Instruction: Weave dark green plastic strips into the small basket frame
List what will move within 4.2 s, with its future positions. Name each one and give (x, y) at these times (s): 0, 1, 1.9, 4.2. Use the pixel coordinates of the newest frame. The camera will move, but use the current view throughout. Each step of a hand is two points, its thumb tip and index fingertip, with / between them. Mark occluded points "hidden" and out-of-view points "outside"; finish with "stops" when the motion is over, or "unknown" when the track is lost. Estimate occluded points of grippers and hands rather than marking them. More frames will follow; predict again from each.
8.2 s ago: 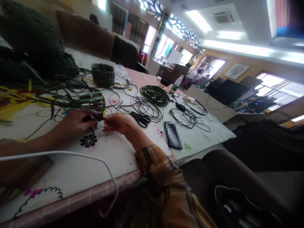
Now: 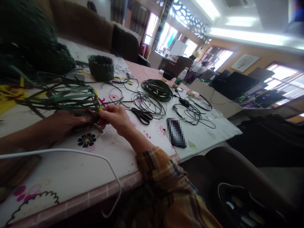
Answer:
left hand: (95, 117)/(94, 119) (95, 121)/(99, 116) (92, 119)/(95, 119) (91, 115)/(93, 112)
right hand: (94, 112)/(101, 114) (93, 112)/(99, 116) (94, 110)/(101, 115) (89, 111)/(95, 116)

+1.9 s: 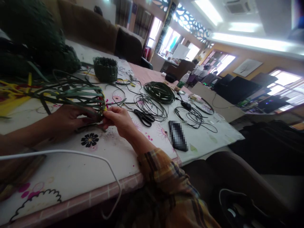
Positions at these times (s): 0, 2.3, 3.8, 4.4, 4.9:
small basket frame of dark green and yellow strips: (93, 104) (90, 104) (93, 106) (79, 93) (72, 94)
left hand: (96, 120)/(99, 119) (96, 115)/(97, 113) (101, 125)/(105, 117) (83, 98)/(83, 105) (61, 79)/(76, 98)
right hand: (99, 110)/(105, 116) (94, 112)/(99, 116) (100, 117)/(105, 119) (105, 109)/(109, 111) (102, 112)/(106, 105)

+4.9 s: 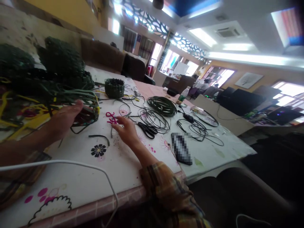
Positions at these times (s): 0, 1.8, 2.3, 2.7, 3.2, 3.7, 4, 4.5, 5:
small basket frame of dark green and yellow strips: (86, 109) (109, 120) (109, 120) (109, 120) (111, 115) (105, 112) (102, 111) (99, 110) (99, 110)

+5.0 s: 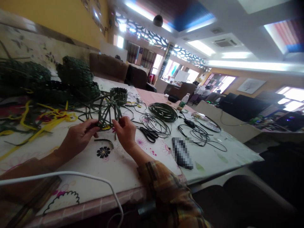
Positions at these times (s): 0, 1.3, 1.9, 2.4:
left hand: (99, 128)/(99, 122) (103, 128)/(99, 125) (103, 132)/(100, 130) (99, 132)/(102, 128)
right hand: (113, 120)/(119, 123) (104, 126)/(106, 132) (102, 128)/(107, 132) (111, 122)/(112, 121)

